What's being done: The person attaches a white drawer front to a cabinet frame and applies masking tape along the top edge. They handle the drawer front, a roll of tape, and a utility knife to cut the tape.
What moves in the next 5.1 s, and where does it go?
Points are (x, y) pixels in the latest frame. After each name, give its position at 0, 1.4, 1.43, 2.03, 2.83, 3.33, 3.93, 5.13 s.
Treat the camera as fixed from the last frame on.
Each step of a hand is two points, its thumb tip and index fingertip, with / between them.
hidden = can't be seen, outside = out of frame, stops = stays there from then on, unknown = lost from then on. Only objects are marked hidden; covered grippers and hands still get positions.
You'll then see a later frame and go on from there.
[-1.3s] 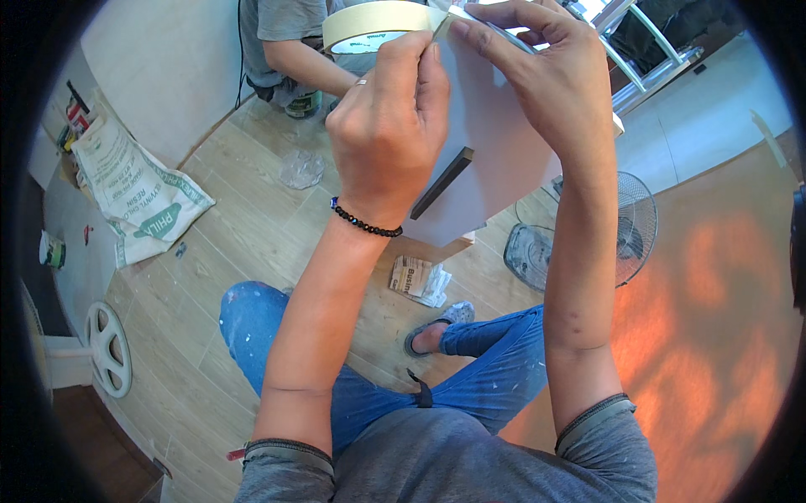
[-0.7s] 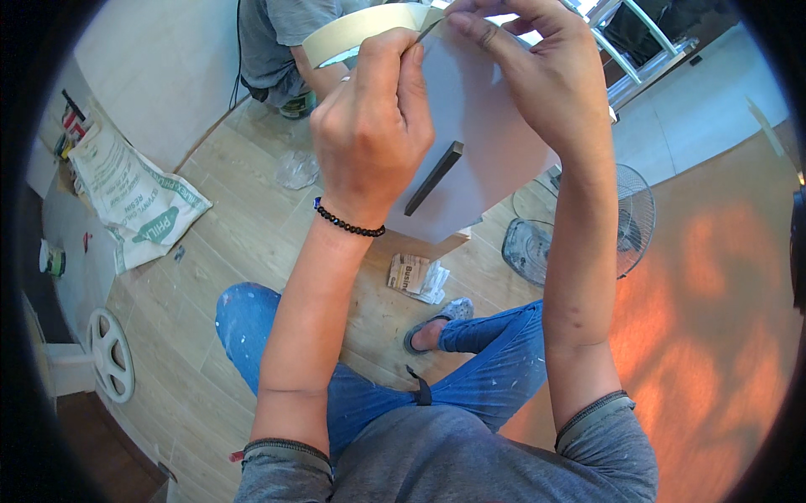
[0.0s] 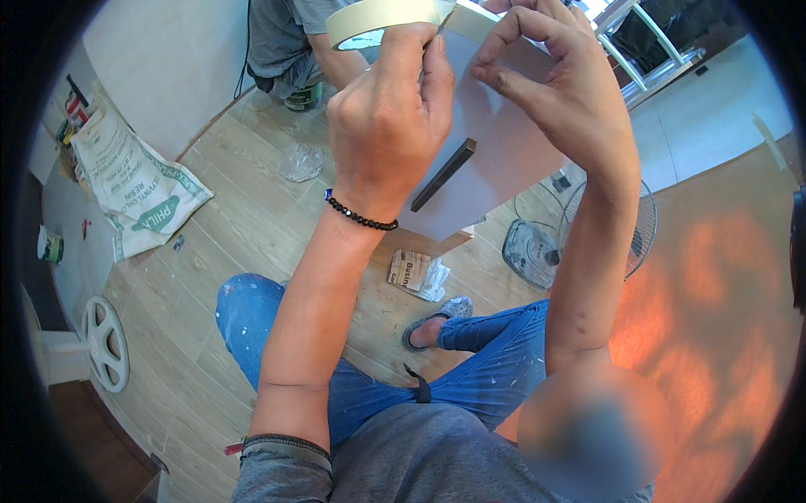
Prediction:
roll of cream masking tape: (380, 25) (379, 30) (379, 32) (376, 29) (375, 33) (373, 34) (371, 40) (376, 43)
utility knife blade: (443, 24) (447, 23) (447, 25) hidden hidden hidden hidden (432, 38)
left hand: (439, 50)/(432, 37) (448, 44)/(445, 35) (448, 45)/(445, 36) (446, 40)/(445, 28) (445, 42)/(444, 36) (442, 44)/(441, 38) (441, 48)/(443, 37) (432, 66)/(432, 58)
right hand: (483, 55)/(496, 41) (477, 8)/(490, 15) (476, 9)/(490, 16) (473, 3)/(490, 10) (472, 3)/(486, 10) (472, 4)/(484, 12) (470, 3)/(492, 11) (471, 6)/(492, 13)

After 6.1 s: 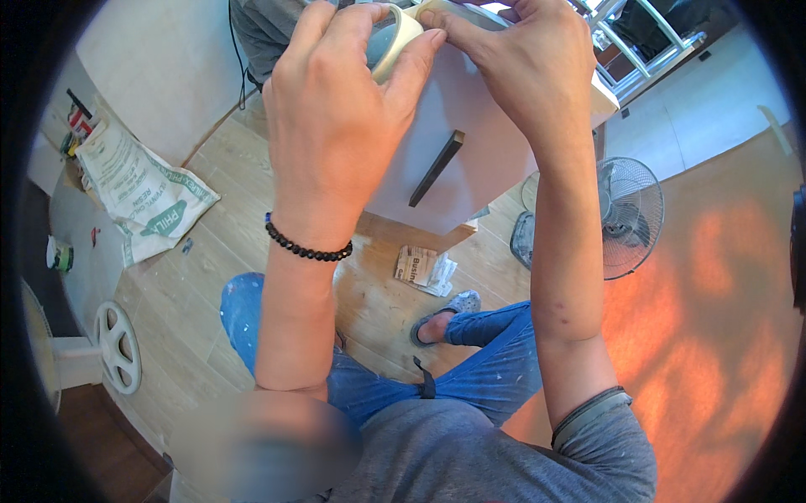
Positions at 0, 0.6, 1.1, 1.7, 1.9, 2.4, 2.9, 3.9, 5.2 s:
roll of cream masking tape: (388, 44) (400, 14) (391, 2) outside (273, 57) (328, 169) (326, 181) (446, 240) (386, 195)
utility knife blade: hidden hidden hidden hidden hidden hidden hidden (416, 184) (353, 160)
left hand: (426, 39)/(394, 17) (414, 16)/outside (418, 6)/outside outside (306, 49)/(287, 40) (345, 162)/(330, 159) (344, 171)/(330, 168) (455, 222)/(460, 211) (404, 172)/(388, 146)
right hand: (443, 8)/outside (446, 16)/(468, 4) (444, 19)/(466, 6) (445, 14)/(468, 6) (438, 5)/(464, 2) (452, 2)/outside (600, 104)/(596, 92) (477, 218)/(474, 196) (504, 56)/(508, 49)

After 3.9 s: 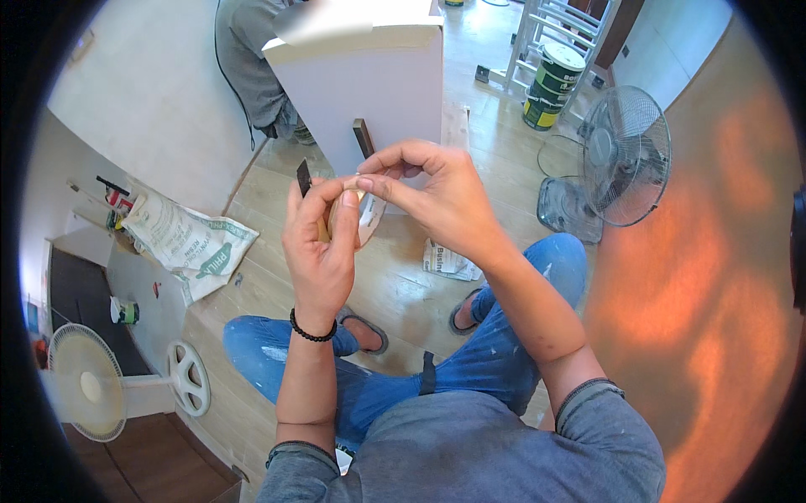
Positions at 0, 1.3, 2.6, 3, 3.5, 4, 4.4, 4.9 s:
roll of cream masking tape: (349, 214) (308, 193) (324, 184) stops
utility knife blade: (304, 177) (281, 175) (301, 165) stops
left hand: (350, 197)/(357, 186) (311, 171)/(297, 156) (320, 156)/(329, 163) stops
right hand: (367, 187)/(368, 169) (291, 64)/(294, 56) (282, 44)/(288, 19) (283, 47)/(291, 34) (290, 44)/(292, 34) stops

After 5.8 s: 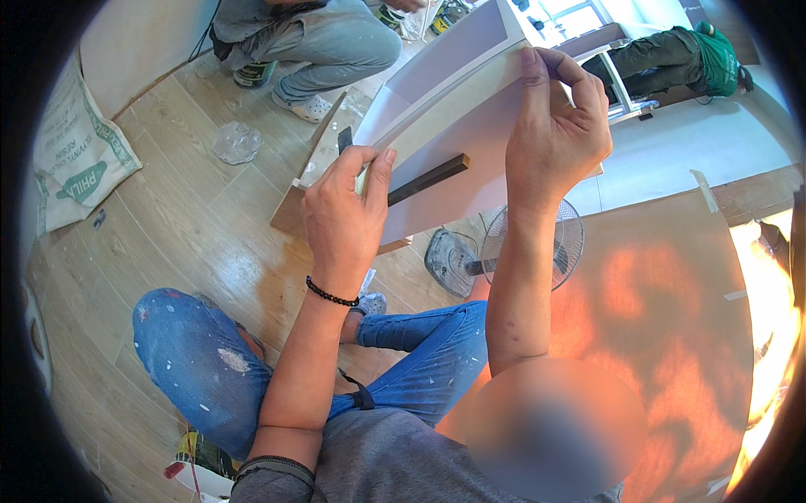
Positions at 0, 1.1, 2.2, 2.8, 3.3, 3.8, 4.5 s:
roll of cream masking tape: (363, 181) (364, 166) (367, 148) stops
utility knife blade: (345, 140) (340, 130) (347, 116) stops
left hand: (389, 156)/(375, 161) (392, 144)/(370, 156) (405, 130)/(372, 139) stops
right hand: (528, 57)/(536, 56) (531, 44)/(542, 41) (528, 37)/(532, 39) (527, 33)/(531, 35) (526, 31)/(531, 34) (525, 35)/(528, 35) (521, 47)/(529, 48)

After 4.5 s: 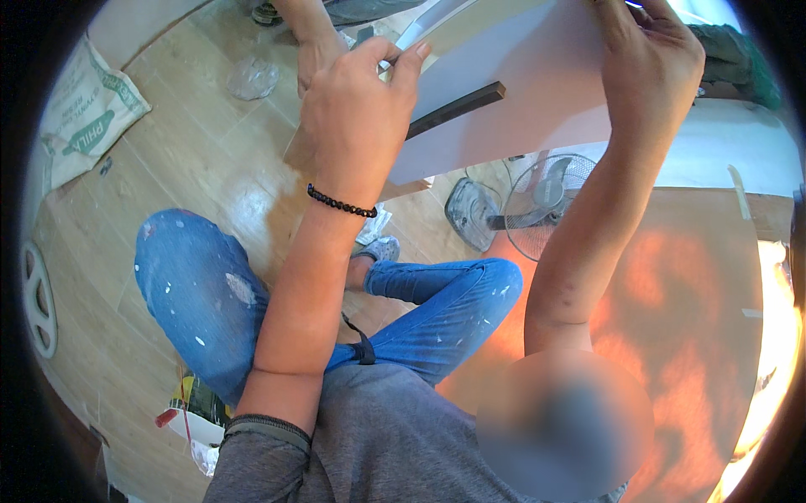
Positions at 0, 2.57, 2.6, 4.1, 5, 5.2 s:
roll of cream masking tape: (385, 70) (336, 166) (336, 166) (332, 163) (317, 159) (316, 158)
utility knife blade: (365, 35) (311, 139) stops
left hand: (431, 51)/(393, 64) (342, 144)/(332, 137) (342, 143)/(332, 135) (339, 140)/(333, 137) (335, 143)/(328, 136) (333, 143)/(328, 137)
right hand: outside (455, 44)/outside (455, 45)/outside (401, 140)/(389, 103) (397, 143)/(373, 109) (396, 144)/(372, 109)

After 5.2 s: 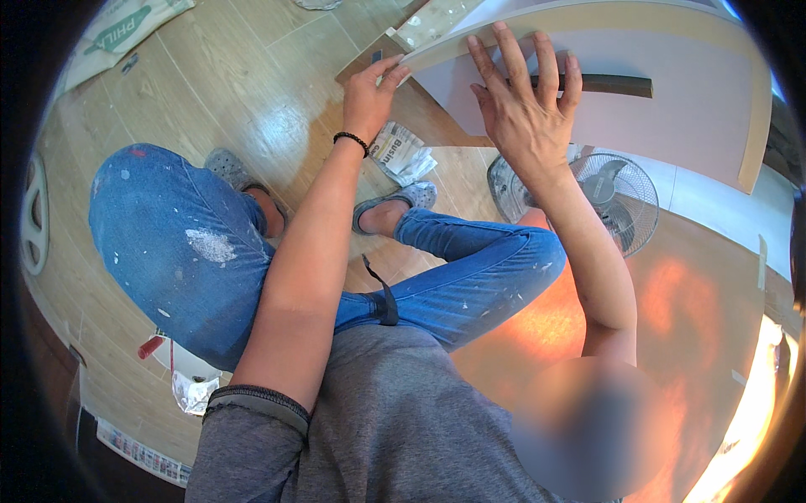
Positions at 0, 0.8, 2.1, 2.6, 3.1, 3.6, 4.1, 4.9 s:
utility knife blade: (377, 57) (376, 54) (366, 53) (350, 22) (331, 26) (336, 61) (392, 80) (406, 77)
left hand: (406, 70)/(398, 63) (408, 68)/(403, 61) (387, 63)/(386, 57) (366, 45)/(366, 38) (316, 48)/(346, 39) (350, 64)/(347, 65) (405, 79)/(401, 79) (412, 82)/(404, 86)
right hand: (485, 89)/(476, 44) (480, 92)/(474, 45) (381, 112)/(404, 92) (388, 58)/(394, 58) (385, 60)/(390, 55) (392, 65)/(394, 59) (407, 75)/(405, 71) (412, 78)/(412, 73)

